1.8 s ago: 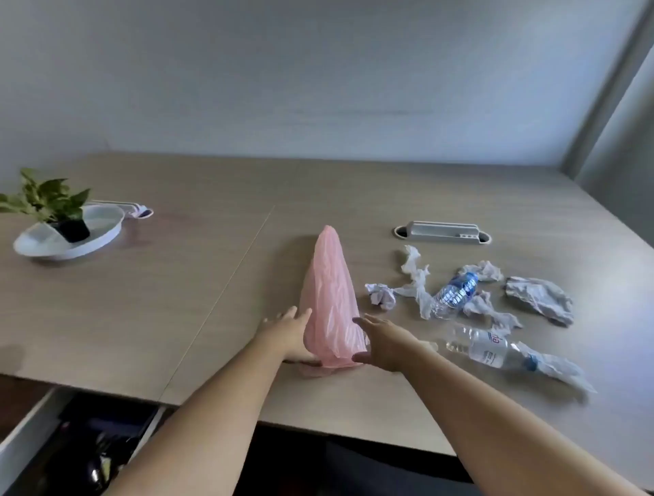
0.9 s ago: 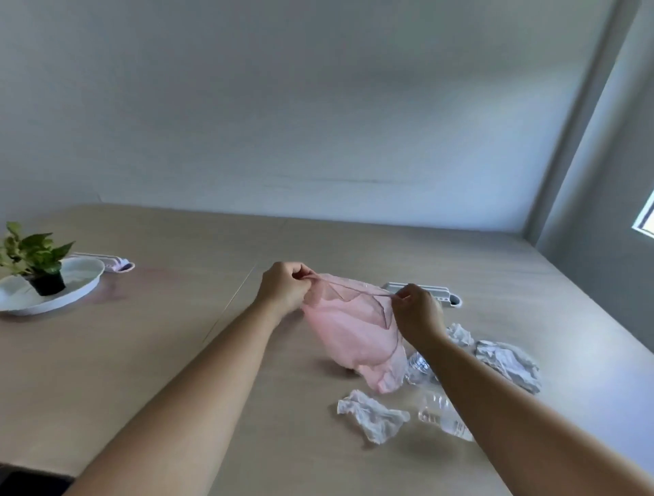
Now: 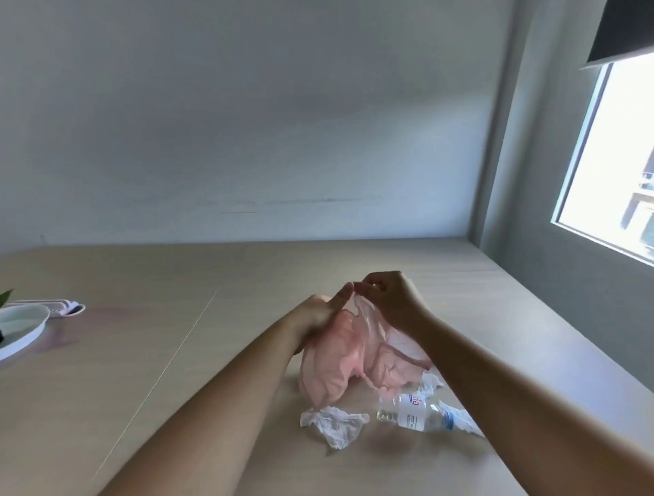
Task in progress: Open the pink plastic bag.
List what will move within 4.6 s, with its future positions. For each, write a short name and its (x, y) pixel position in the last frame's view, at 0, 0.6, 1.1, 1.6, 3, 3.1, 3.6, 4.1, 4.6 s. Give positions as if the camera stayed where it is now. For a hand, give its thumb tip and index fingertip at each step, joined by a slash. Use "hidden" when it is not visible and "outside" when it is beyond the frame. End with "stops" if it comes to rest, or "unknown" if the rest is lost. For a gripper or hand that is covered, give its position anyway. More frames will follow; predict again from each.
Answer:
pink plastic bag: (353, 353) (356, 328) (348, 357) (375, 378) (389, 392) (387, 396) (399, 387) (389, 364) (385, 402)
left hand: (356, 284)/(351, 319) (310, 293)/(323, 299) (292, 309)/(292, 329) (388, 331)/(380, 327) (420, 336)/(412, 308) (400, 303)/(391, 299) (346, 256)/(339, 271) (307, 261)/(305, 269) (417, 367)/(418, 330)
right hand: (349, 285)/(358, 298) (432, 323)/(425, 318) (433, 320)/(433, 333) (407, 293)/(417, 305) (428, 304)/(445, 320) (434, 331)/(456, 326) (454, 332)/(459, 327) (486, 318)/(483, 340) (448, 301)/(451, 325)

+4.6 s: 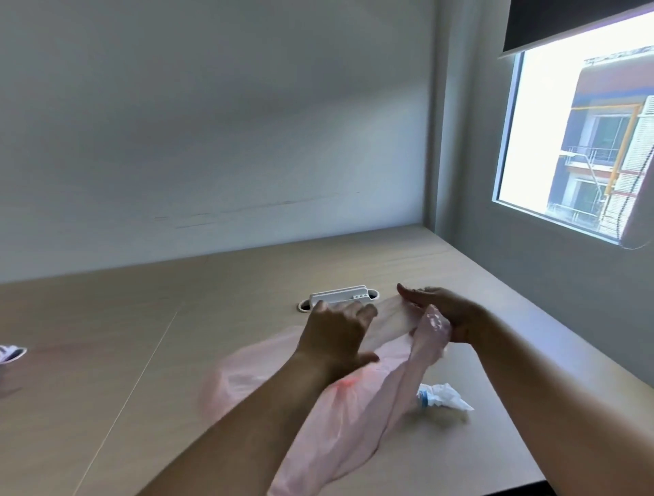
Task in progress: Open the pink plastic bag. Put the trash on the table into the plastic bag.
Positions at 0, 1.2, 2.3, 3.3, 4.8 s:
pink plastic bag: (345, 394) (380, 342) (333, 308) (313, 332) (268, 323)
clear bottle with white label: (422, 397) (422, 397) (422, 397) (396, 343) hidden
left hand: (372, 355)/(371, 319) (281, 290)/(289, 296) (273, 278)/(245, 235) (276, 295)/(270, 254) (238, 298)/(218, 261)
right hand: (393, 288)/(399, 309) (468, 284)/(495, 304) (387, 269)/(385, 270) (400, 358)/(393, 347) (324, 427)/(314, 428)

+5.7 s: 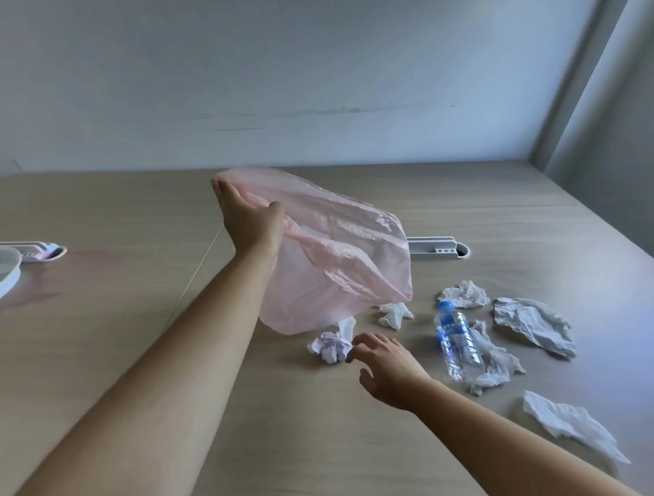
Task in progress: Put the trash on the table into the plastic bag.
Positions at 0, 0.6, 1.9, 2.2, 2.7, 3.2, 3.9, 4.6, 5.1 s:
pink plastic bag: (327, 251) (333, 260) (395, 297) (400, 302) (403, 315) (397, 309) (407, 322) (406, 319) (395, 305)
clear bottle with blue label: (456, 340) (456, 340) hidden (494, 306) (452, 308) (379, 340) (406, 368) (407, 366) (418, 367)
crumpled white paper ball: (330, 347) (368, 360) (392, 319) (388, 328) (395, 336) (394, 334) (393, 331) (397, 332) hidden
twisted white tissue: (495, 360) (495, 360) (495, 360) (495, 360) (495, 360) (495, 360) (491, 360) (478, 319) (398, 305)
long flat white tissue: (574, 424) (574, 424) (574, 424) (574, 424) (574, 424) (574, 424) (549, 361) hidden hidden
left hand: (270, 207)/(219, 177) (292, 218)/(266, 185) (353, 246)/(355, 198) (358, 262)/(374, 220) (381, 268)/(386, 213) (364, 270)/(369, 220) (376, 280)/(378, 230) (383, 280)/(388, 232) (352, 256)/(349, 217)
right hand: (361, 366)/(345, 357) (373, 369)/(371, 376) (463, 361)/(465, 330) (493, 308)/(513, 294) (471, 274)/(472, 274) (383, 333)/(393, 320) (546, 367)/(538, 369) (492, 312)/(490, 318) (484, 278)/(479, 279)

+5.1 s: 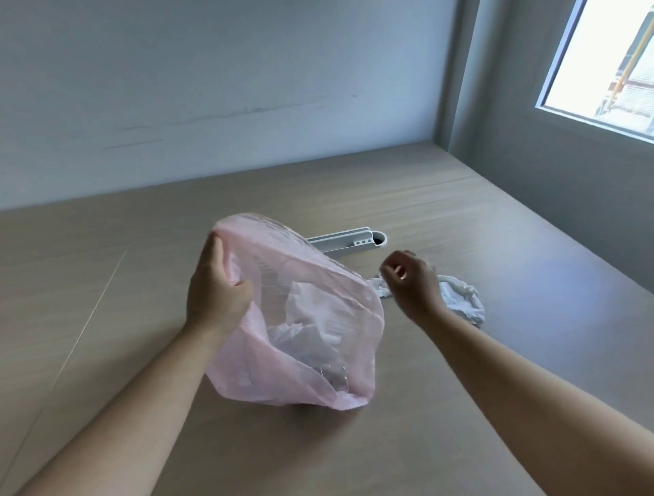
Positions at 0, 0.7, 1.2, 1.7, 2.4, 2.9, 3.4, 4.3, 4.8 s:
pink plastic bag: (296, 317) (243, 328) (258, 331) (259, 336) (275, 321) (248, 348) (258, 361) (274, 338) (256, 336)
clear bottle with white label: hidden (243, 335) (243, 330) (243, 333) (238, 338) (229, 348) hidden hidden hidden
clear bottle with blue label: (329, 378) (310, 369) (312, 373) (307, 375) (293, 377) (282, 382) (287, 388) (283, 403) (278, 416)
small crumpled white tissue: (379, 286) (379, 286) (379, 286) (379, 286) (379, 286) (379, 286) (379, 286) (260, 329) (228, 377)
large crumpled white tissue: (461, 299) (377, 294) (362, 299) (388, 315) (262, 316) hidden hidden hidden hidden
left hand: (239, 275)/(230, 231) (160, 315)/(148, 282) (169, 316)/(158, 279) (172, 318)/(164, 287) (215, 291)/(184, 232) (154, 356)/(148, 319) (171, 369)/(170, 333) (224, 281)/(199, 200) (199, 291)/(167, 217)
right hand: (384, 268)/(381, 270) (391, 298)/(390, 295) (332, 318)/(326, 295) (349, 320)/(345, 324) (272, 338)/(244, 322) (327, 262)/(317, 243) (299, 301)/(307, 297) (290, 287)/(278, 286) (342, 376)/(393, 335)

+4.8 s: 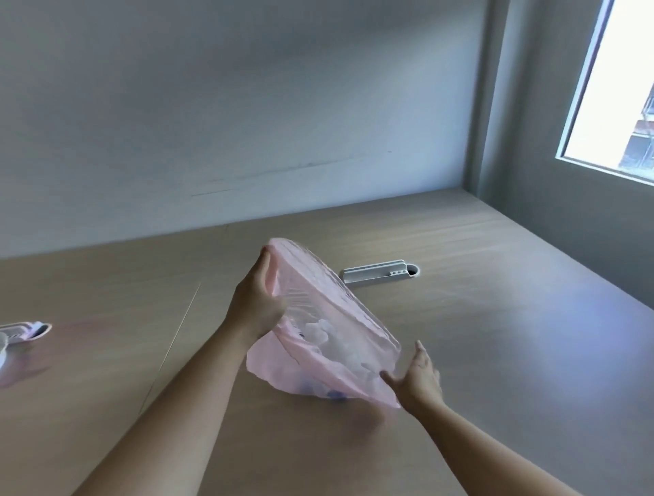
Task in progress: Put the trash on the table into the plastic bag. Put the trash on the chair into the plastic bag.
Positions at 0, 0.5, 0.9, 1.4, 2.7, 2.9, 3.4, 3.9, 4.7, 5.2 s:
pink plastic bag: (319, 329) (314, 333) (385, 304) (416, 330) (424, 369) stops
clear bottle with blue label: (333, 392) (330, 371) (411, 344) (404, 385) (403, 392) stops
left hand: (291, 289)/(274, 242) (259, 292)/(242, 249) (291, 301)/(276, 255) (322, 322)/(326, 282) outside outside unknown
right hand: (381, 370)/(422, 343) (393, 320)/(380, 323) (469, 220)/(462, 229) (557, 303)/(553, 300) outside outside outside unknown

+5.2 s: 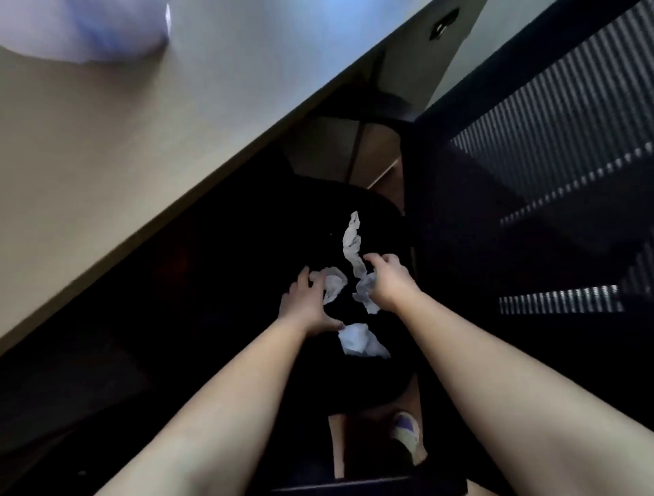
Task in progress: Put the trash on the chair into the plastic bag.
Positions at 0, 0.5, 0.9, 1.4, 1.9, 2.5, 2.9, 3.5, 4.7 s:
black mesh office chair: (460, 266) (460, 266) (460, 266) (460, 266) (460, 266) (460, 266) (460, 266) (483, 153) (318, 257)
small curled white tissue: (331, 283) (340, 295) (327, 288) (324, 303) outside hidden hidden hidden hidden
thin twisted white tissue: (353, 242) (356, 249) (368, 256) (367, 258) outside outside hidden hidden hidden
wrinkled white tissue: (366, 292) (362, 280) (367, 289) (363, 284) outside hidden hidden hidden hidden
white tissue wad: (362, 342) (362, 342) (338, 309) (332, 301) outside outside hidden hidden hidden
left hand: (342, 327)/(324, 268) (344, 319)/(346, 319) (331, 317)/(325, 269) (317, 304)/(322, 299) outside outside unknown
right hand: (367, 291)/(365, 258) (368, 270)/(363, 273) (371, 265)/(366, 252) (368, 272)/(365, 273) outside outside unknown

